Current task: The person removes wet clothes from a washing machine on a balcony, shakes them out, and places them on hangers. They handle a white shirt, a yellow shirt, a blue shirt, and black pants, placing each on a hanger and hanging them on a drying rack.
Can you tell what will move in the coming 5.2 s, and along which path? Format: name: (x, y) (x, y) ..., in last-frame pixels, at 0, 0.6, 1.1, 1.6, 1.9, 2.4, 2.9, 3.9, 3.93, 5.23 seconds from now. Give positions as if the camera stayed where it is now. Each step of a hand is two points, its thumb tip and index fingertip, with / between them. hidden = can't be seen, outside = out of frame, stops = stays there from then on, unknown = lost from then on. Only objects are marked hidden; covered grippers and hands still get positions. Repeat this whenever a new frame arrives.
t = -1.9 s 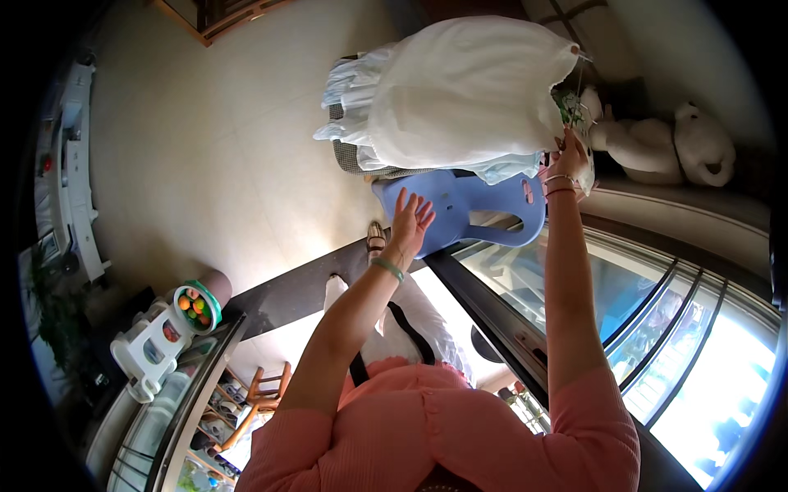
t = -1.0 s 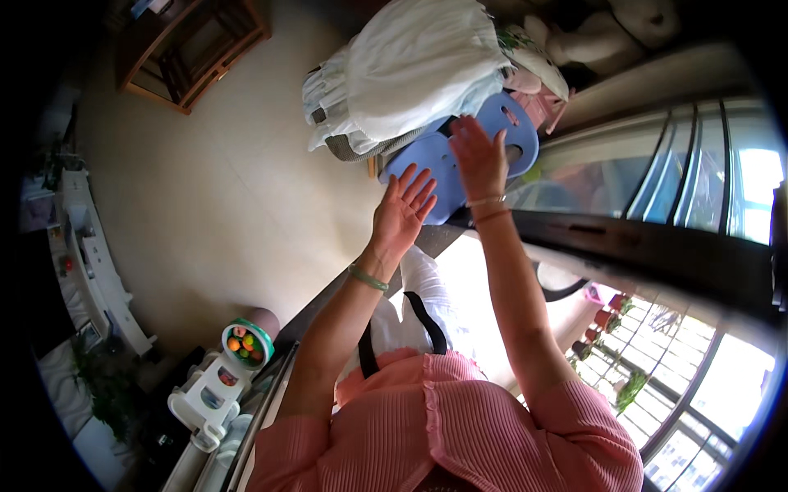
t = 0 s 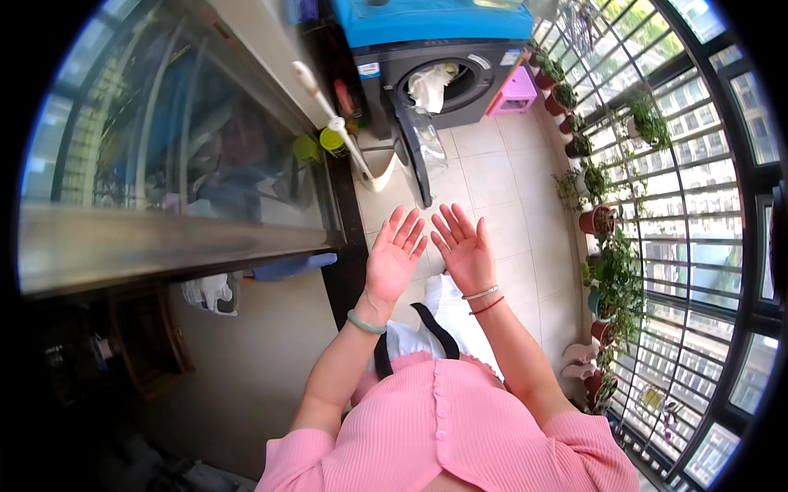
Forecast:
white short-sleeved shirt: (430, 86) (430, 86) (426, 91) (468, 71) (499, 100) (578, 148) (617, 239) (634, 239) (634, 238) (654, 229)
left hand: (387, 220)/(401, 206) (447, 108)/(450, 110) (411, 73)/(406, 81) (449, 91)/(449, 92) (492, 104)/(493, 96) (508, 132)/(499, 129) (535, 187)/(549, 200) (606, 208)/(610, 214) (611, 207)/(614, 214) (650, 204)/(642, 203)
right hand: (484, 214)/(451, 201) (517, 141)/(497, 136) (487, 123)/(470, 121) (466, 118)/(467, 119) (489, 128)/(489, 122) (595, 159)/(576, 156) (673, 256)/(657, 234) (666, 263)/(658, 244) (662, 261)/(655, 243) (649, 230)/(655, 228)

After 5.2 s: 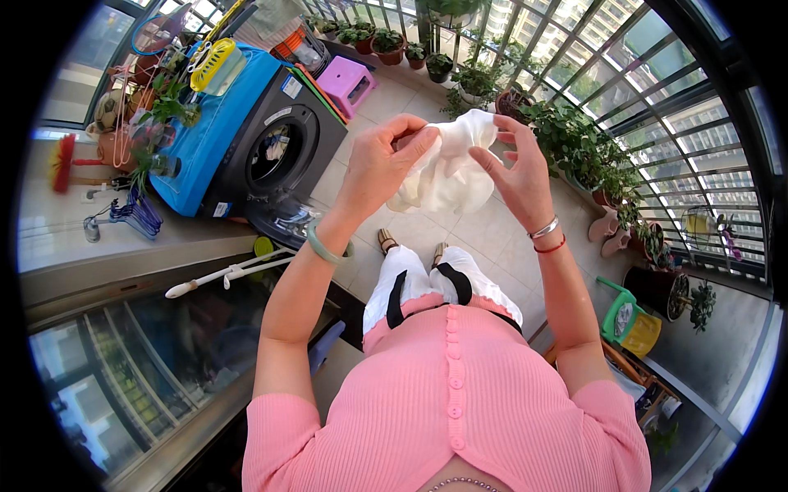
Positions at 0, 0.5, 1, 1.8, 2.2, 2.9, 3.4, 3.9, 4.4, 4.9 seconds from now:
white short-sleeved shirt: (448, 166) (415, 165) (396, 132) (336, 103) (317, 77) (322, 20) (313, 18) (315, 23) (309, 23) (278, 49)
purple hanger: hidden hidden hidden hidden hidden hidden hidden outside (330, 1) (344, 14)
left hand: (430, 136)/(429, 139) (353, 158)/(358, 143) (330, 115)/(342, 97) (291, 106)/(290, 87) (320, 85)/(321, 68) (327, 23)/(328, 20) (319, 20)/(318, 19) (321, 25)/(321, 23) (309, 31)/(308, 22) (260, 51)/(253, 42)
right hand: (471, 151)/(490, 130) (480, 122)/(480, 109) (464, 78)/(462, 78) (377, 61)/(375, 58) (334, 56)/(332, 55) (313, 3)/(321, 3) outside/(323, 1) outside (338, 6)/(338, 6) (346, 12)/(337, 2)

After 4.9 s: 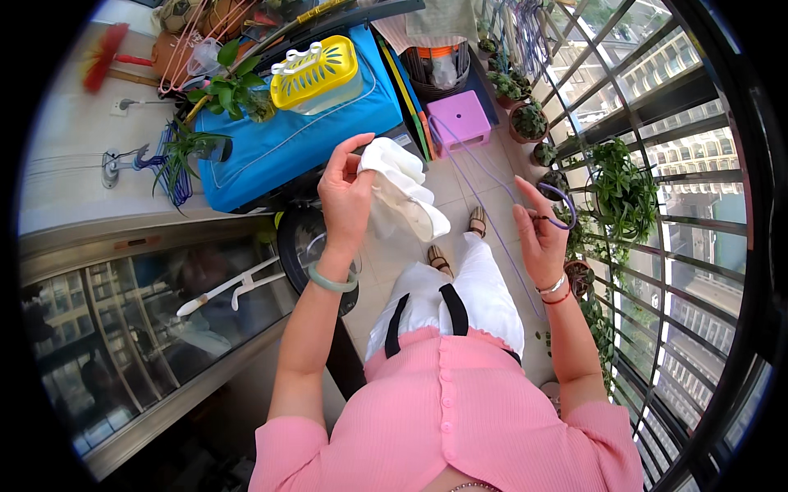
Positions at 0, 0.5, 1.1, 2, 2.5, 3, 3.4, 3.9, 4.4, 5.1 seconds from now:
white short-sleeved shirt: (400, 187) (371, 216) (439, 279) (409, 279) (412, 297) (433, 300) (445, 310) (454, 319) (455, 322) (403, 335)
purple hanger: (511, 212) (461, 298) (482, 275) (461, 262) (363, 281) (376, 285) (387, 296) (405, 291) (373, 308) (342, 252)
left hand: (376, 163)/(375, 137) (340, 184)/(342, 153) (435, 281)/(441, 263) (421, 296)/(417, 281) (327, 311)/(326, 304) (365, 330)/(359, 323) (381, 335)/(377, 335) (400, 323)/(398, 318) (370, 320)/(363, 309) (266, 346)/(252, 330)
right hand: (516, 209)/(521, 179) (487, 314)/(480, 297) (455, 287)/(468, 279) (445, 192)/(454, 196) (479, 203)/(471, 201) (526, 212)/(513, 201) (547, 219)/(535, 208) (533, 230)/(529, 220) (516, 269)/(520, 248) (547, 200)/(546, 178)

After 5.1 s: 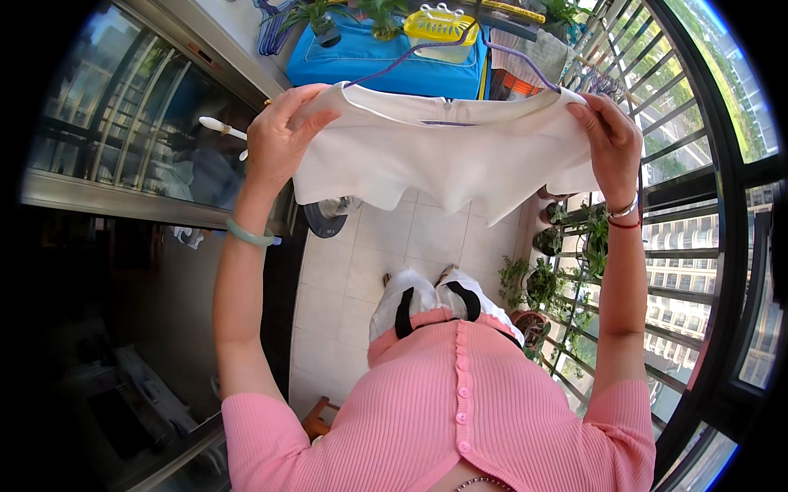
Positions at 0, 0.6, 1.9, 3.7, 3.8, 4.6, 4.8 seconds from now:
white short-sleeved shirt: (443, 150) (289, 176) (134, 312) (145, 179) (147, 177) (127, 220) (127, 220)
purple hanger: (462, 55) (286, 103) (134, 272) hidden hidden hidden hidden
left hand: (328, 104)/(323, 93) (185, 135)/(187, 125) (131, 313)/(134, 306) (157, 172)/(161, 165) (159, 172)/(164, 166) (163, 272)/(172, 257) (198, 271)/(210, 263)
right hand: (573, 107)/(574, 100) (467, 68)/(467, 50) (160, 283)/(162, 279) (173, 144)/(179, 143) (178, 144)/(186, 140) (182, 255)/(185, 251) (228, 271)/(228, 258)

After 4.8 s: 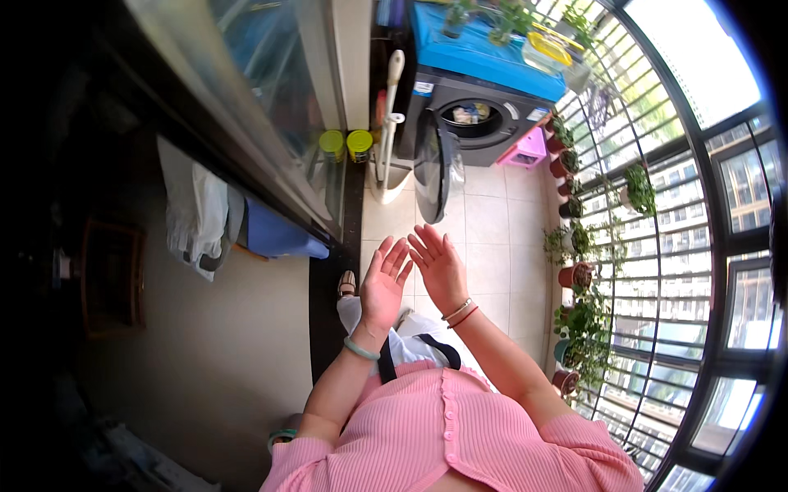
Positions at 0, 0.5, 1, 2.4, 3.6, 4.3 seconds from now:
yellow and white shirt: (465, 114) (465, 114) (465, 114) (481, 134) (557, 142) (631, 183)
left hand: (375, 252)/(391, 239) (471, 214)/(477, 213) (479, 157)/(481, 158) (476, 155)/(479, 156) (555, 169)/(553, 159) (577, 152)/(574, 122)
right hand: (449, 236)/(425, 227) (504, 206)/(494, 204) (488, 137)/(483, 138) (502, 154)/(497, 158) (595, 149)/(585, 144) (684, 169)/(681, 160)

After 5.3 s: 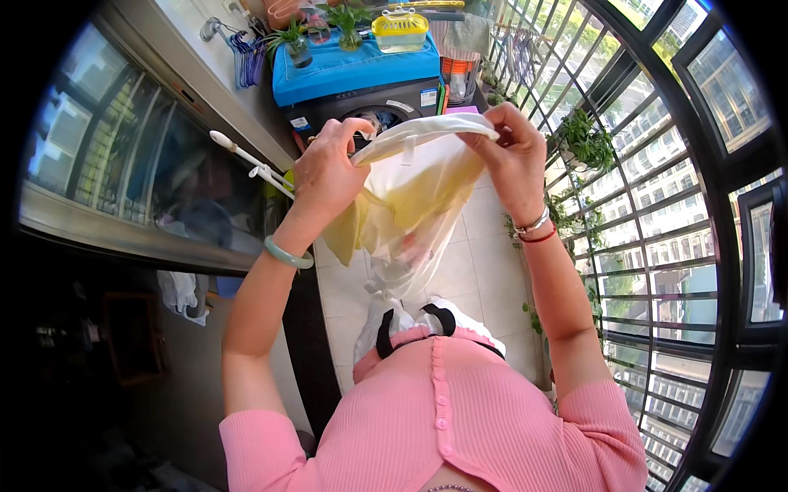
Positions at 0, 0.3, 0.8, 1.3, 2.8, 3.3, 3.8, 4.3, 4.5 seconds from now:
yellow and white shirt: (400, 197) (379, 183) (425, 173) (436, 142) (480, 71) (498, 60) (496, 58) (495, 79) (494, 83)
left hand: (350, 166)/(354, 143) (263, 115)/(276, 88) (325, 149)/(331, 137) (362, 131)/(382, 121) (447, 43)/(450, 46) (497, 52)/(499, 55) (493, 50)/(503, 53) (489, 73)/(496, 78) (487, 77)/(493, 84)
right hand: (472, 128)/(490, 129) (482, 141)/(488, 134) (477, 124)/(472, 113) (480, 75)/(476, 77) (468, 89)/(465, 87) (504, 58)/(505, 61) (496, 63)/(501, 66) (505, 50)/(504, 52) (510, 67)/(508, 68)

